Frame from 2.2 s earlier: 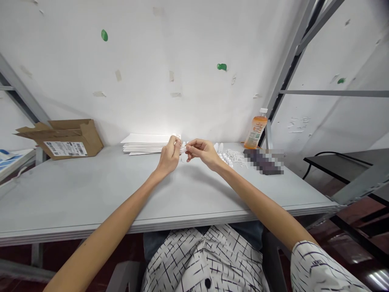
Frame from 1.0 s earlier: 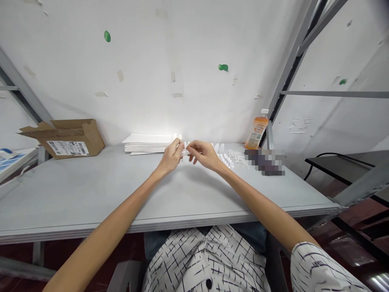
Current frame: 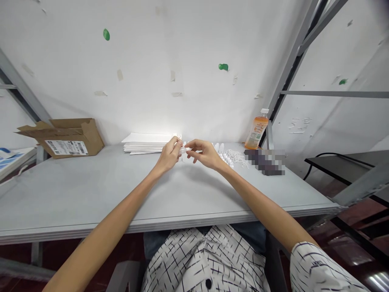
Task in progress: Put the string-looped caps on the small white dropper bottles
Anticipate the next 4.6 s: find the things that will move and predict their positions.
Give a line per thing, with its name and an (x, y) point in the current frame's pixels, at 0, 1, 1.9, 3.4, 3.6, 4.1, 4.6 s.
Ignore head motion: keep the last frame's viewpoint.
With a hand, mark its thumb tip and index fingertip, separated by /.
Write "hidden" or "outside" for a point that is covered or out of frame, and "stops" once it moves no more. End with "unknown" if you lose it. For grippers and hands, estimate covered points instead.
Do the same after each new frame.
small white cap: hidden hidden hidden (220, 159) (220, 159) (188, 153) (187, 150)
left hand: (183, 141)/(181, 146) (183, 141)/(179, 148) (181, 139)/(177, 145) (182, 140)/(178, 147) (183, 140)/(179, 148) (188, 145)/(187, 151) (187, 145)/(189, 148)
right hand: (186, 152)/(185, 150) (186, 151)/(186, 149) (210, 147)/(212, 147) (228, 165)/(224, 168) (224, 162)/(221, 164) (189, 154)/(191, 159) (189, 151)/(189, 154)

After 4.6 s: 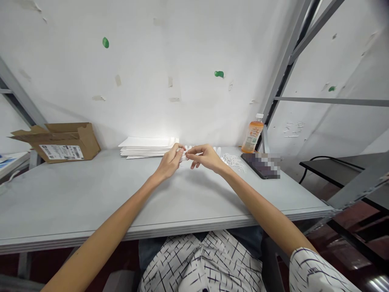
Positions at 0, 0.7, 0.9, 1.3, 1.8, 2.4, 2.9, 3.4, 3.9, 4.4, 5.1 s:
small white cap: (184, 154) (191, 154) (191, 155) (192, 153) (193, 153) (193, 154) (183, 151) (187, 154) (189, 155) stops
left hand: (184, 149)/(186, 152) (190, 157)/(193, 158) (190, 158)/(193, 159) (190, 157)/(192, 155) (190, 156)/(191, 153) (190, 157)/(191, 153) (184, 153)/(186, 149) (187, 156)/(189, 153) (188, 158)/(190, 155) (189, 158)/(190, 156) (189, 159)/(192, 158)
right hand: (186, 156)/(186, 159) (194, 154)/(191, 156) (195, 154)/(190, 156) (195, 153)/(192, 155) (196, 151)/(193, 154) (197, 151)/(192, 153) (214, 139)/(211, 141) (237, 146)/(235, 144) (231, 148)/(231, 151) stops

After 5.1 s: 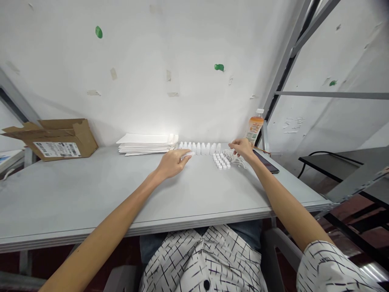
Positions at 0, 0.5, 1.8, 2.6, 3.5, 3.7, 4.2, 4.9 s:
small white cap: (191, 153) (190, 152) (191, 153) (191, 153) (185, 140) (173, 142) (179, 152) hidden
white string loop: hidden hidden hidden (230, 153) (189, 140) (192, 134) (194, 144) (182, 148)
left hand: (189, 155)/(191, 155) (189, 155)/(191, 154) (190, 155)/(191, 153) (190, 155)/(191, 153) (188, 148)/(185, 135) (176, 143)/(178, 139) (185, 157)/(182, 147) (176, 150)/(178, 152)
right hand: (230, 145)/(230, 149) (230, 149)/(230, 149) (231, 152)/(230, 151) (235, 152)/(230, 154) (191, 138)/(190, 140) (201, 130)/(197, 131) (204, 142)/(200, 141) (192, 147)/(187, 147)

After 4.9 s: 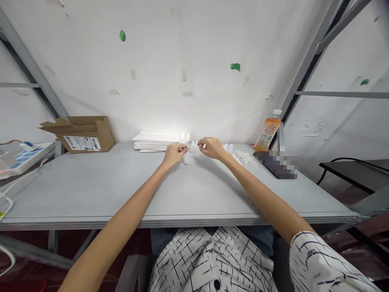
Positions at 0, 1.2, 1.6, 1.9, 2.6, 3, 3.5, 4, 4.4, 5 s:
small white dropper bottle: (185, 159) (182, 159) (186, 161) (193, 164) (199, 160) (206, 158) (206, 159) (202, 150) (199, 149) (198, 147)
white string loop: (193, 147) (188, 147) (192, 148) (195, 153) (197, 151) (203, 150) (204, 150) (200, 146) hidden hidden
left hand: (187, 149)/(189, 150) (185, 150)/(187, 151) (190, 151)/(192, 152) (196, 156)/(198, 155) (196, 155)/(195, 150) (184, 151)/(184, 148) (188, 154)/(186, 148) (202, 154)/(197, 151) (198, 149)/(197, 152) (197, 146)/(198, 146)
right hand: (203, 147)/(198, 146) (194, 147)/(191, 146) (196, 145)/(195, 147) (197, 152)/(196, 153) (203, 150)/(200, 152) (206, 150)/(202, 153) (207, 149)/(204, 153) (203, 143)/(202, 145) (202, 144)/(202, 145) (202, 146)/(198, 147)

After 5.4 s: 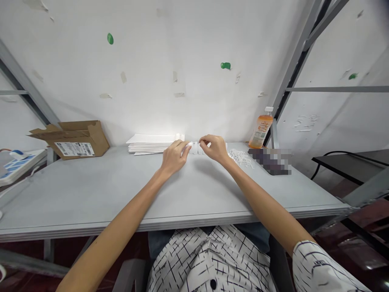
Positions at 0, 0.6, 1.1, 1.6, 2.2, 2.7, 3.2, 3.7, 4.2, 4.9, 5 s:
small white dropper bottle: (188, 147) (169, 143) (187, 148) (189, 147) (190, 146) (190, 146) (195, 147) (193, 146) (186, 148) (189, 150) (189, 150)
small white cap: (192, 145) (191, 144) (191, 143) (192, 144) (193, 144) (193, 144) (198, 144) (199, 143) (211, 134) (213, 153) (214, 155)
left hand: (189, 145)/(191, 144) (174, 140)/(169, 130) (193, 150)/(192, 140) (195, 148)/(192, 147) (196, 146)/(190, 157) (195, 147)/(192, 150) (198, 151)/(195, 147) (194, 141)/(192, 153) (191, 139)/(190, 150) (194, 142)/(187, 153) (194, 142)/(187, 153)
right hand: (203, 142)/(199, 145) (196, 142)/(189, 129) (194, 144)/(194, 151) (191, 139)/(199, 149) (191, 142)/(196, 146) (191, 139)/(198, 147) (197, 143)/(203, 148) (198, 146)/(198, 142) (209, 135)/(209, 134) (217, 155)/(212, 155) (218, 155)/(212, 156)

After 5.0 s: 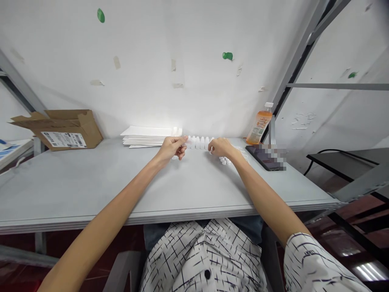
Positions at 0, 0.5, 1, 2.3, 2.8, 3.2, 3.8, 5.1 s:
small white dropper bottle: (186, 144) (187, 143) (190, 142) (185, 141) (188, 143) (189, 145) (188, 139) (176, 147)
white string loop: hidden hidden hidden hidden (237, 147) (237, 145) (193, 135) (185, 142)
left hand: (191, 136)/(184, 148) (192, 137)/(184, 148) (193, 138)/(191, 144) (190, 136)/(185, 146) (194, 141)/(190, 148) (195, 143)/(193, 148) (192, 138)/(191, 138) (180, 154)/(174, 148)
right hand: (215, 151)/(209, 151) (219, 149)/(212, 150) (199, 141)/(192, 138) (241, 135)/(240, 136) (238, 145)/(237, 147) (238, 142)/(237, 145) (193, 134)/(195, 135) (191, 142)/(188, 142)

